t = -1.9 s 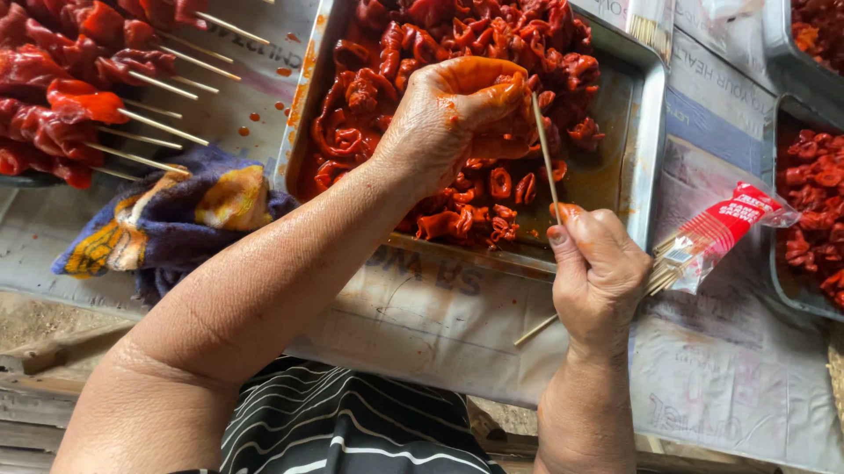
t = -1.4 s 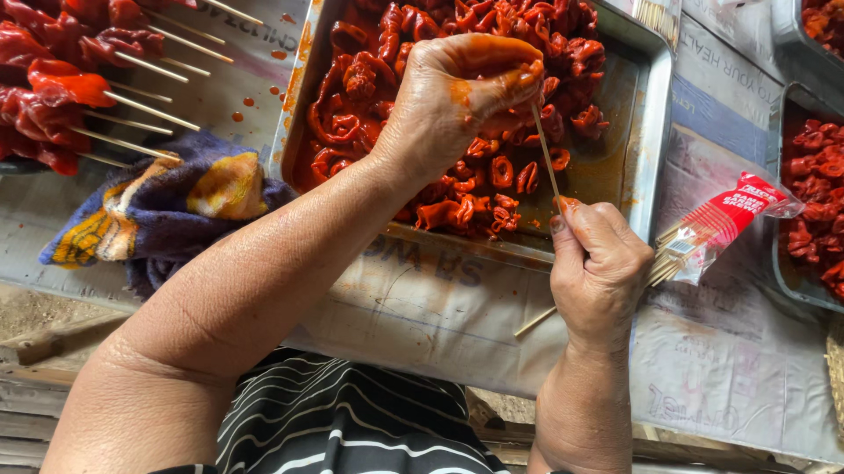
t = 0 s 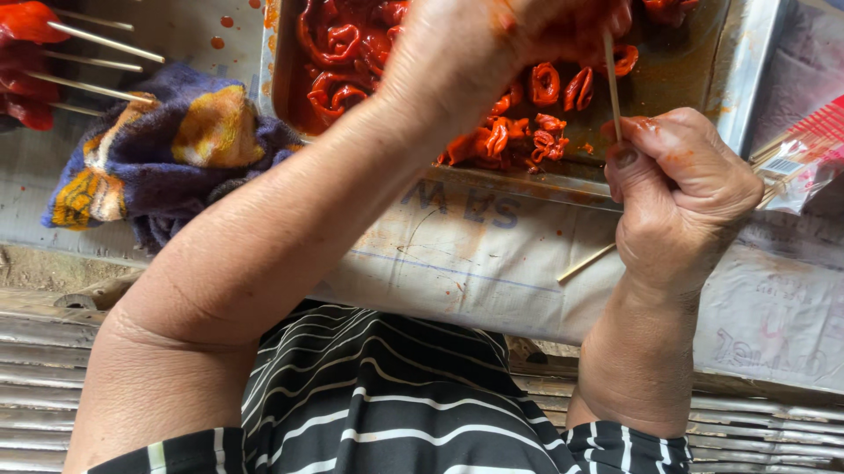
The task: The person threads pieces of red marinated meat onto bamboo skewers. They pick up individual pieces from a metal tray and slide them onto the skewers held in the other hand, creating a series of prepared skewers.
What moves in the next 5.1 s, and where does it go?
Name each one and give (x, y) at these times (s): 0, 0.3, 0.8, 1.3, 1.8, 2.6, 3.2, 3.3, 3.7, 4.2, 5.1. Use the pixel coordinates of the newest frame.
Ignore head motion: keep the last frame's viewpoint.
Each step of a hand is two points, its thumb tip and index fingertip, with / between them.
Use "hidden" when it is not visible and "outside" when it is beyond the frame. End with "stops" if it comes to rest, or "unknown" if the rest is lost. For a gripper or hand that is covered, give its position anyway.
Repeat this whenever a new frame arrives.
bamboo skewer: (612, 86) (688, 50) (688, 54) (720, 44) (767, 17) (709, 32) (720, 40) (721, 40) (716, 36) (699, 42) (611, 38)
red marinated meat piece: (596, 20) (682, 65) (682, 70) (713, 56) (749, 58) (696, 75) (702, 87) (705, 84) (700, 81) (686, 82) (624, 102)
left hand: outside/(610, 34) (519, 87)/(503, 79) (461, 132)/(473, 138) (528, 135)/(579, 107) (516, 69)/(529, 62) (509, 61)/(549, 20) (538, 125)/(563, 118) (520, 63)/(542, 55) (537, 69)/(571, 34) (537, 104)/(558, 98) outside
right hand: (613, 137)/(616, 134) (669, 124)/(666, 135) (677, 125)/(678, 137) (700, 119)/(697, 131) (728, 116)/(726, 123) (690, 124)/(693, 128) (694, 134)/(695, 135) (693, 133)/(694, 135) (688, 132)/(695, 131) (677, 130)/(680, 132) (632, 153)/(642, 144)

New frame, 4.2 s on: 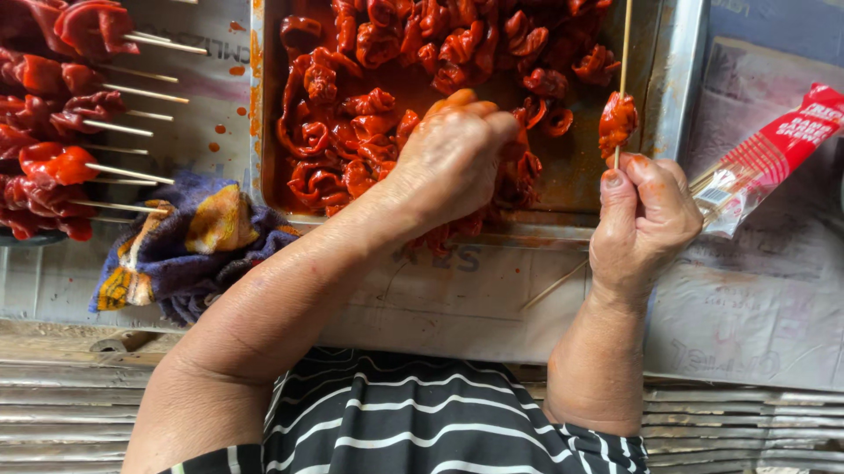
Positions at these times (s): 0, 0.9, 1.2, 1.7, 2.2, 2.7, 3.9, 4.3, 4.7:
bamboo skewer: (622, 90) (541, 95) (521, 108) (501, 114) (498, 122) (510, 138) (522, 87) (692, 65) (709, 63)
red marinated meat piece: (617, 124) (559, 148) (541, 157) (527, 165) (523, 171) (532, 172) (536, 151) (667, 131) (681, 124)
red marinated meat piece: hidden (426, 38) outside (437, 8) (450, 23) (471, 55) (518, 97) (678, 69) (698, 61)
left hand: (489, 150)/(506, 145) outside (420, 17)/outside outside (445, 10)/outside (455, 25)/(481, 13) (494, 83)/(501, 24) (486, 44)/outside (471, 94)/(497, 75)
right hand: (615, 165)/(617, 167) (573, 191)/(578, 184) (561, 196)/(564, 188) (550, 202)/(551, 196) (543, 204)/(547, 203) (554, 206)/(554, 196) (550, 187)/(554, 184) (649, 174)/(652, 169) (665, 171)/(670, 166)

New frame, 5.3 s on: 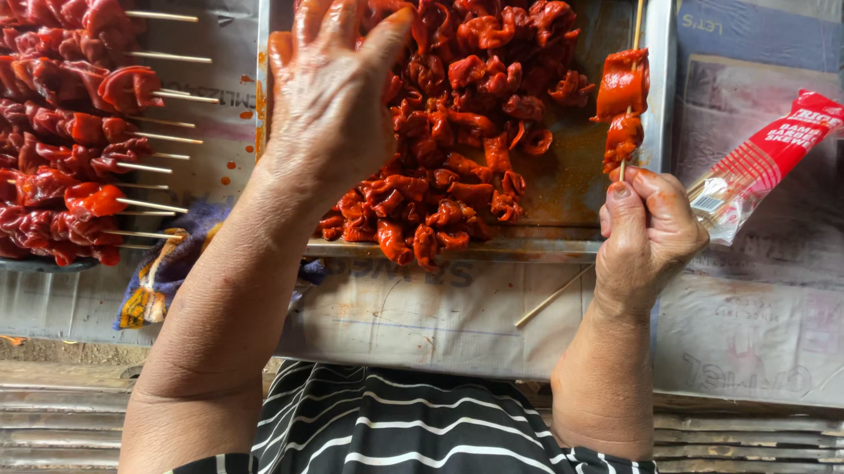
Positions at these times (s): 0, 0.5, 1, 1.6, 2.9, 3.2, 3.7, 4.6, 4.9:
bamboo skewer: (630, 90) (619, 97) (668, 89) (677, 87) (637, 100) (582, 99) (506, 133) (486, 139) (487, 141)
red marinated meat piece: (622, 140) (613, 142) (655, 136) (661, 136) (630, 135) (586, 144) (527, 176) (517, 181) (516, 181)
red marinated meat piece: (622, 83) (611, 84) (663, 76) (672, 77) (631, 80) (576, 91) (498, 130) (487, 144) (486, 145)
red marinated meat piece: hidden hidden hidden hidden (508, 111) (473, 93) (400, 45) (406, 54) (425, 68)
left hand: (365, 91)/(397, 43) (451, 132)/(454, 129) (513, 60)/outside (514, 185)/(520, 178) (507, 106)/(509, 107) (461, 99)/(485, 79) (376, 31)/(395, 18) (375, 32)/(389, 16) (393, 43)/(408, 26)
right hand: (620, 184)/(621, 179) (615, 183)/(617, 177) (643, 181)/(646, 176) (651, 183)/(653, 175) (627, 180)/(630, 176) (595, 184)/(599, 186) (546, 208)/(550, 203) (542, 210)/(541, 202) (539, 210)/(538, 202)

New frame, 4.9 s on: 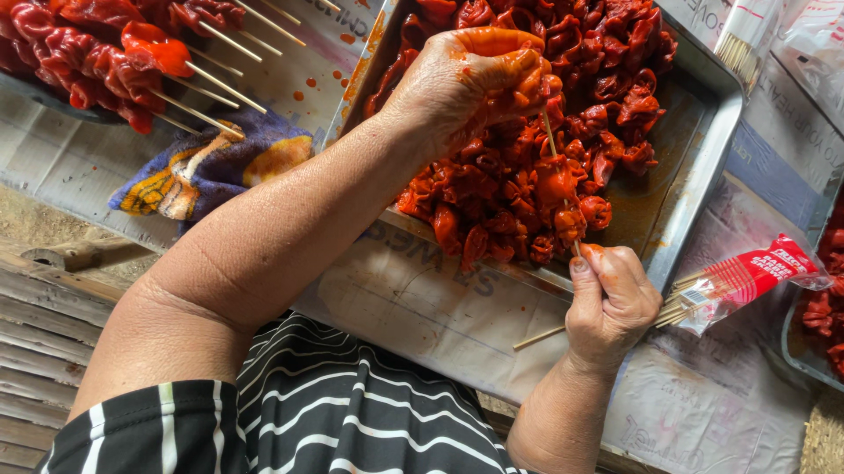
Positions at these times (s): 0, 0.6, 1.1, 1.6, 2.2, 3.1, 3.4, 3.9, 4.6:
bamboo skewer: (559, 178) (551, 175) (572, 172) (713, 178) (709, 180) (692, 182) (694, 180) (595, 167) (597, 172)
red marinated meat piece: (570, 224) (555, 222) (580, 222) (688, 220) (687, 221) (673, 219) (677, 216) (599, 221) (597, 224)
red marinated meat piece: (557, 182) (548, 180) (570, 178) (707, 177) (704, 179) (688, 177) (689, 176) (591, 177) (590, 180)
red marinated meat piece: (542, 90) (545, 91) (576, 115) (724, 136) (720, 139) (692, 145) (700, 140) (585, 129) (588, 129)
red marinated meat piece: hidden hidden hidden hidden hidden hidden (625, 167) (529, 58) (529, 37)
left hand: (531, 54)/(543, 45) (548, 82)/(559, 61) (578, 121)/(590, 59) (559, 179)/(560, 176) (612, 159)/(607, 159) (585, 204)/(579, 202) (621, 179)/(631, 172) (530, 70)/(551, 36) (508, 54)/outside
right hand: (579, 257)/(584, 250) (564, 258)/(569, 254) (589, 257)/(590, 252) (673, 257)/(677, 252) (671, 259)/(677, 252) (660, 257)/(666, 252) (665, 254)/(663, 255) (607, 252)/(613, 250) (604, 259)/(605, 256)

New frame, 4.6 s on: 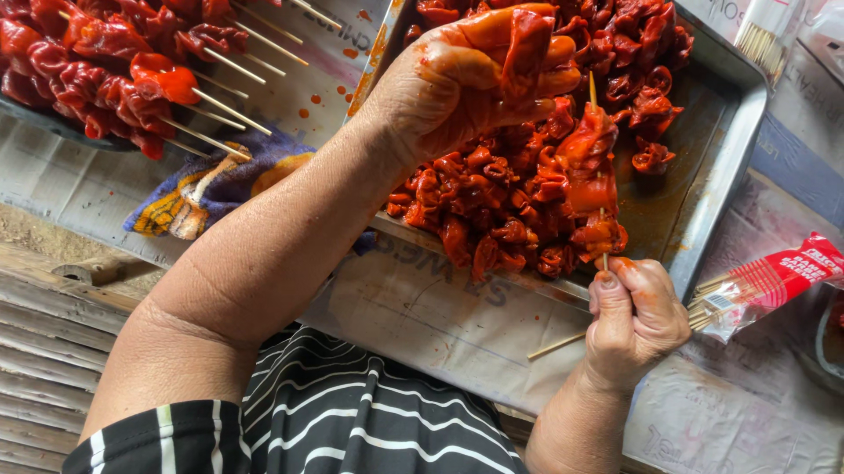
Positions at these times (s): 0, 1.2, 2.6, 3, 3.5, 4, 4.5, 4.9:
bamboo skewer: (600, 184) (561, 182) (576, 170) (581, 172) (613, 135) outside outside (229, 9)
red marinated meat piece: (600, 237) (574, 229) (581, 213) (590, 229) (631, 203) (371, 54) (289, 23) (255, 21)
red marinated meat piece: (592, 192) (557, 193) (575, 173) (594, 168) (617, 162) (334, 8) outside outside
red marinated meat piece: (589, 141) (541, 147) hidden hidden (582, 117) outside outside outside
red marinated meat piece: (525, 53) (523, 65) (579, 81) (570, 73) (559, 65) outside outside outside
left hand: (503, 70)/(551, 15) (529, 64)/(540, 48) (577, 126)/(590, 103) (564, 106)/(584, 85) (556, 44)/(579, 46) (586, 155)/(584, 120) (570, 140)/(572, 114) (535, 129)/(539, 111)
right hand: (607, 272)/(608, 270) (588, 265)/(590, 259) (589, 246)/(593, 245) (593, 269)/(596, 262) (650, 251)/(653, 234) (427, 91)/(414, 71) (340, 55)/(324, 47) (396, 69)/(399, 48)

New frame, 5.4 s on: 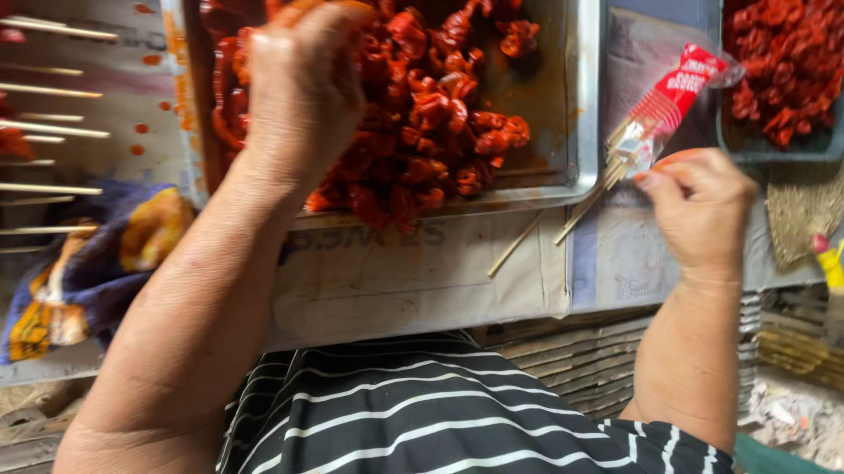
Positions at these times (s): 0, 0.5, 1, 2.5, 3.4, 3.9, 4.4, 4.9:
bamboo skewer: (534, 221) (534, 221) (539, 260) (620, 170) (550, 103) (547, 122) (547, 135) (519, 106)
red marinated meat piece: hidden hidden hidden (558, 137) outside (549, 27) (544, 44) (516, 25)
left hand: (334, 40)/(369, 11) (492, 105)/(529, 89) (532, 173)/(537, 169) (559, 136)/(569, 112) outside (545, 16)/outside (532, 12)/(529, 8) outside
right hand: (646, 177)/(653, 177) (577, 254)/(571, 246) (558, 271)/(560, 265) (645, 141)/(647, 125) (579, 178)/(583, 162) (569, 179)/(570, 171) (582, 162)/(585, 150) (578, 186)/(579, 168)

